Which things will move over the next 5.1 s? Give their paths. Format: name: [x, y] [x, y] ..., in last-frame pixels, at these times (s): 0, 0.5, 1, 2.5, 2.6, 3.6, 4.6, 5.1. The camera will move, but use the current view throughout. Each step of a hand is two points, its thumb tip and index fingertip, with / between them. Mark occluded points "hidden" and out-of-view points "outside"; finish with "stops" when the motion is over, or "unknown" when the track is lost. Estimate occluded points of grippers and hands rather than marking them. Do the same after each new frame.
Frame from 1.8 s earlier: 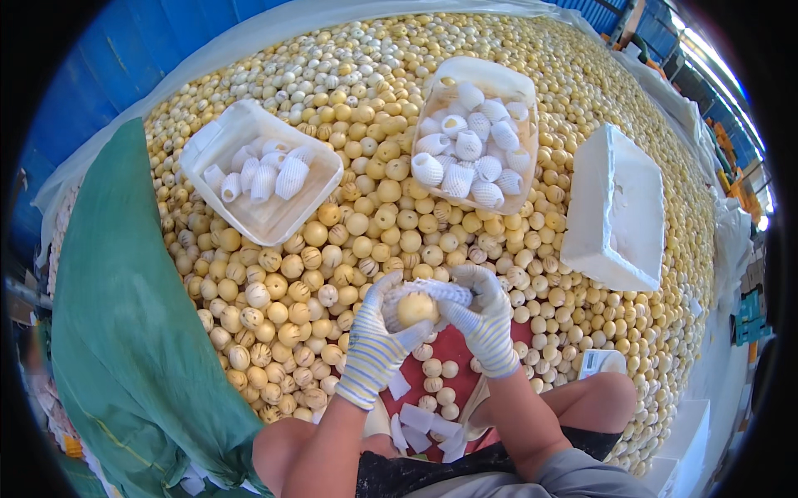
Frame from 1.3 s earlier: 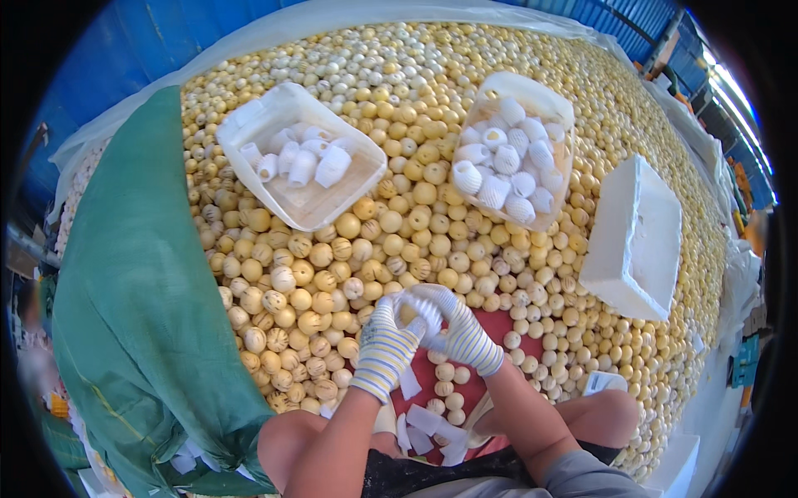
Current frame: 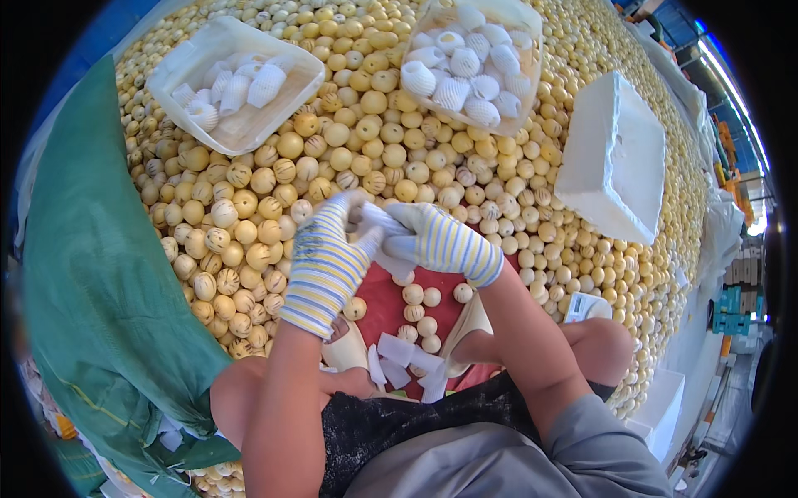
white foam net sleeve: [385, 239] [385, 235] [223, 183] [575, 256] [581, 252] [458, 148] hidden hidden
round yellow melon: hidden hidden hidden [415, 237] [424, 236] [451, 154] hidden hidden
white foam net sleeve: [395, 350] [395, 350] [395, 350] [395, 350] [395, 350] [395, 350] [395, 350] [382, 302]
left hand: [373, 229]/[359, 198] [349, 224]/[338, 173] [264, 209]/[247, 173] [417, 248]/[399, 166] [423, 261]/[405, 169] [379, 212]/[361, 188] [321, 189]/[313, 174] [335, 210]/[320, 184]
right hand: [390, 244]/[387, 234] [391, 208]/[386, 192] [320, 240]/[312, 233] [460, 221]/[449, 177] [441, 234]/[428, 191] [464, 135]/[451, 128] [372, 320]/[377, 307] [390, 295]/[386, 282]

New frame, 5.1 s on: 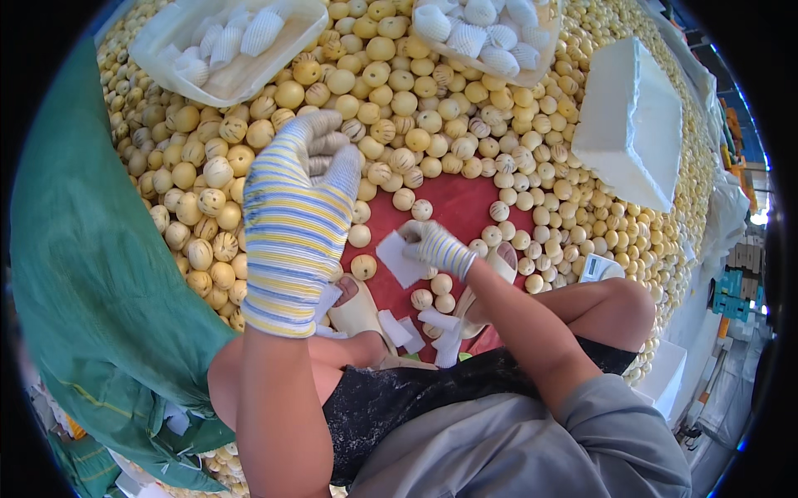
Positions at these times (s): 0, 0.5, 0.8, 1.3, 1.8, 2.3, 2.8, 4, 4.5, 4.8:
white foam net sleeve: [401, 258] [426, 208] [425, 212] [472, 188] [414, 153] [449, 119] [418, 140] [426, 235] [261, 146] [261, 120]
round yellow striped melon: [363, 266] [363, 266] [363, 266] [363, 266] [367, 266] [464, 189] [627, 364] hidden hidden hidden
round yellow melon: hidden hidden hidden hidden hidden hidden hidden [408, 202] [408, 202] [381, 177]
left hand: [366, 145]/[347, 119] [389, 193]/[376, 148] [390, 184]/[380, 159] [411, 176]/[399, 153] [388, 159]/[375, 111] [400, 126]/[394, 91] [374, 114]/[381, 96] [350, 176]/[340, 136] [261, 162]/[233, 122] [263, 164]/[236, 126]
right hand: [408, 251]/[403, 237] [415, 190]/[407, 163] [424, 187]/[421, 161] [448, 181]/[441, 161] [373, 266]/[366, 246] [456, 209]/[461, 172] [618, 363]/[618, 349] [701, 308]/[696, 290] [456, 216]/[454, 206] [394, 189]/[391, 165]

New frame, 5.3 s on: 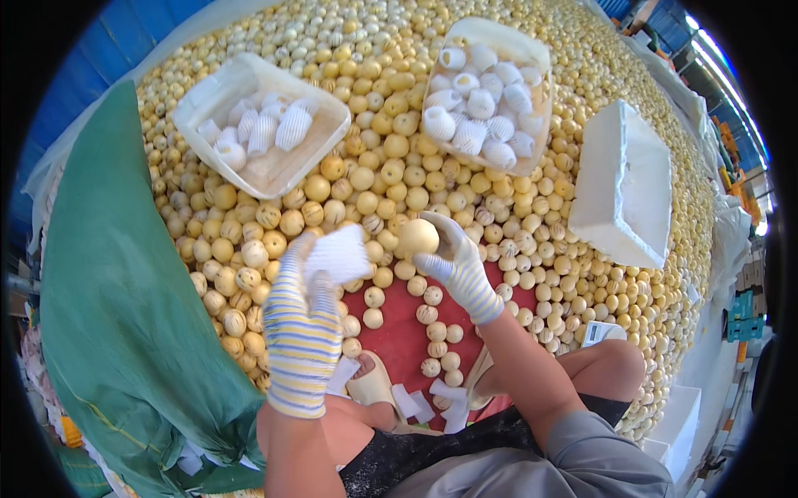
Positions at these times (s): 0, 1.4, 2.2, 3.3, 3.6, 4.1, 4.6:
white foam net sleeve: [335, 256] [404, 269] hidden hidden hidden hidden hidden
round yellow melon: [418, 238] [409, 269] hidden hidden hidden hidden hidden
white foam net sleeve: [404, 401] [404, 401] [412, 412] [465, 285] [437, 291] stops
round pale yellow melon: [454, 377] [454, 377] [454, 377] [454, 377] [454, 377] [454, 375] [465, 297]
left hand: [328, 274]/[312, 240] [417, 282]/[385, 248] [371, 261]/[354, 242] [442, 281]/[426, 225] [440, 301]/[438, 263] [426, 288]/[433, 259] [441, 295]/[432, 264]
right hand: [410, 257]/[419, 220] [411, 286]/[414, 245] [401, 399]/[405, 393] [478, 279]/[466, 263] [451, 293]/[441, 297] [450, 381]/[457, 375] [456, 318]/[467, 270]

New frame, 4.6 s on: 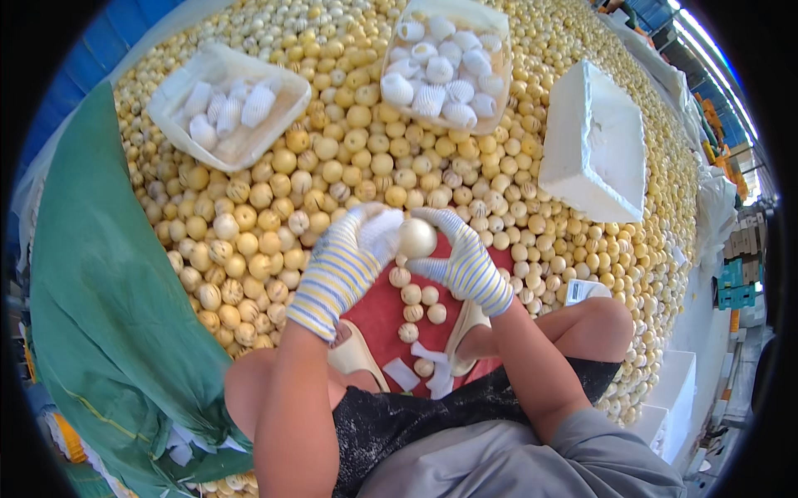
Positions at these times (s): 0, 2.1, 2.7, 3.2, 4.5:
white foam net sleeve: [380, 233] [363, 250] [368, 243] [385, 237] [395, 207]
round pale yellow melon: [411, 294] [411, 294] [417, 281] [427, 224] [392, 212]
left hand: [391, 239]/[382, 211] [380, 266]/[371, 228] [381, 263]/[377, 226] [398, 251]/[384, 210] [412, 233]/[372, 182]
right hand: [413, 265]/[419, 216] [439, 289]/[443, 285] [412, 276]/[413, 280] [448, 209]/[402, 216] [419, 244]/[433, 190]

